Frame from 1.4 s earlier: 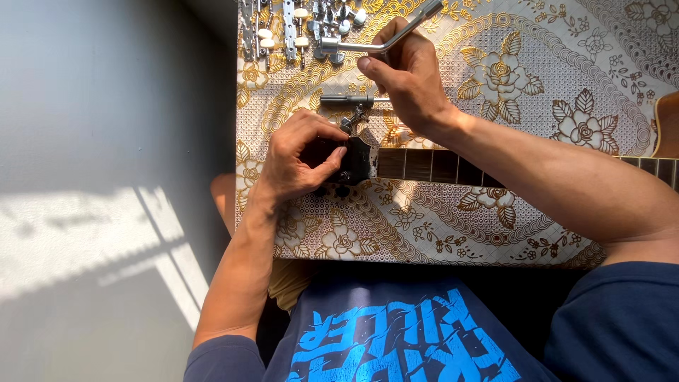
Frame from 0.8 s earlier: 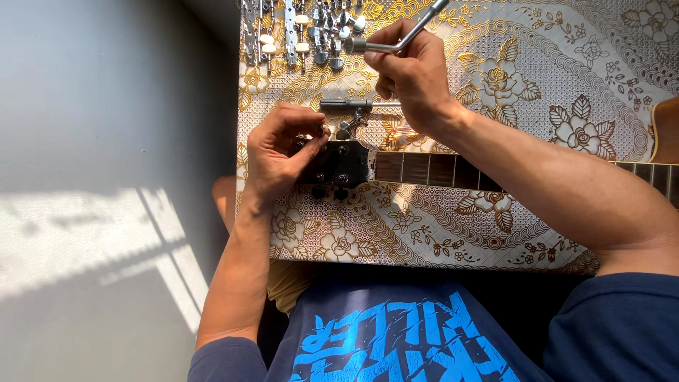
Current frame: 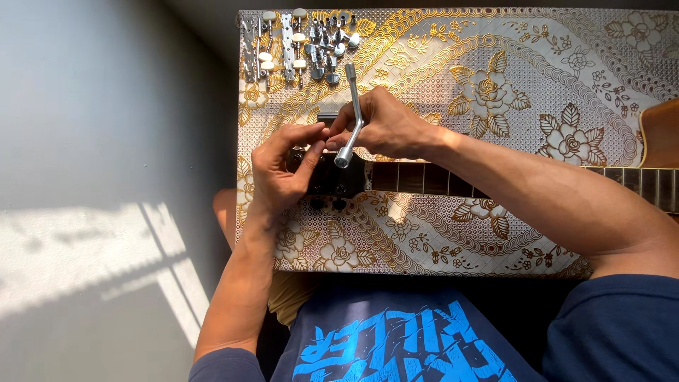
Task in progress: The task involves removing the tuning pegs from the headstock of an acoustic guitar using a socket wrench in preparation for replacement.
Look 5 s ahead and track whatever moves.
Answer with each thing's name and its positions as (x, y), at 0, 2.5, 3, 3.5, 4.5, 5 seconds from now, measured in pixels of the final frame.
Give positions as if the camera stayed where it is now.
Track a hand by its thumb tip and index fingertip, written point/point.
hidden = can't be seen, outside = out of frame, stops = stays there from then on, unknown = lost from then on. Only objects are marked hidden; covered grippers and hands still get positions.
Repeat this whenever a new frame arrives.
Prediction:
silver Y-shaped socket wrench: (359, 122) (434, 23) (405, 38) (331, 131) (292, 151) (294, 148)
small dark tuning peg bushing: (326, 133) hidden hidden (341, 63) stops
right hand: (328, 146)/(330, 140) (405, 33)/(401, 26) (390, 35)/(378, 41) (329, 144)/(316, 131) (290, 158)/(288, 162) (299, 155)/(297, 166)

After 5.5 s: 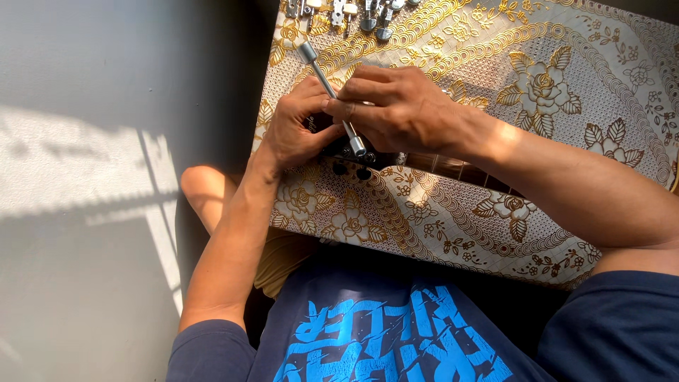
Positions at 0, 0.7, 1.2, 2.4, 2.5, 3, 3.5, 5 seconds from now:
silver Y-shaped socket wrench: (336, 103) (329, 99) (318, 96) (321, 101) (322, 102) (324, 112) (332, 102) (332, 87)
left hand: (353, 125)/(350, 113) (342, 118)/(344, 127) (344, 119)/(339, 123) (338, 117)/(345, 124) (339, 118)/(345, 124) (342, 121)/(348, 128) (348, 123)/(354, 114) (344, 122)/(352, 121)
right hand: (343, 109)/(326, 107) (324, 154)/(326, 122) (332, 127)/(320, 116) (337, 140)/(320, 122) (338, 140)/(322, 122) (346, 122)/(327, 117) (340, 107)/(360, 109) (353, 118)/(369, 119)

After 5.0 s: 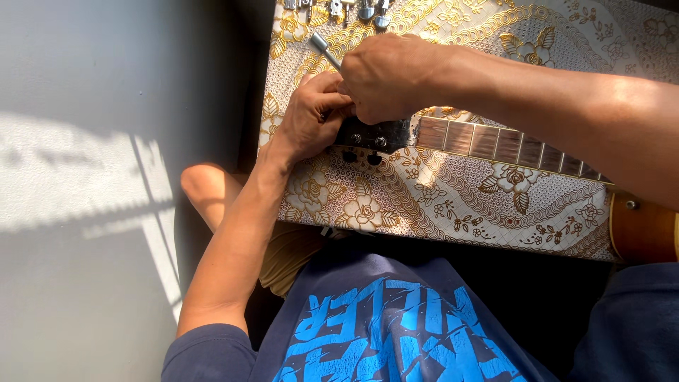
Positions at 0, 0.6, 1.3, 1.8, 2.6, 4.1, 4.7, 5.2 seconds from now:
silver Y-shaped socket wrench: (345, 71) (336, 89) (349, 99) (361, 96) (357, 93) (359, 88) stops
left hand: (353, 108)/(361, 106) (360, 109)/(363, 109) (350, 108)/(361, 110) (365, 115)/(371, 112) (367, 107)/(369, 105) (370, 100)/(363, 102) (373, 99)/(370, 93) (373, 104)/(361, 101)
right hand: (367, 100)/(382, 100) (355, 105)/(366, 96) (359, 90)/(368, 88) (399, 52)/(329, 22) (355, 99)/(369, 99) (359, 99)/(368, 95) (358, 93)/(373, 91) (359, 97)/(366, 96)

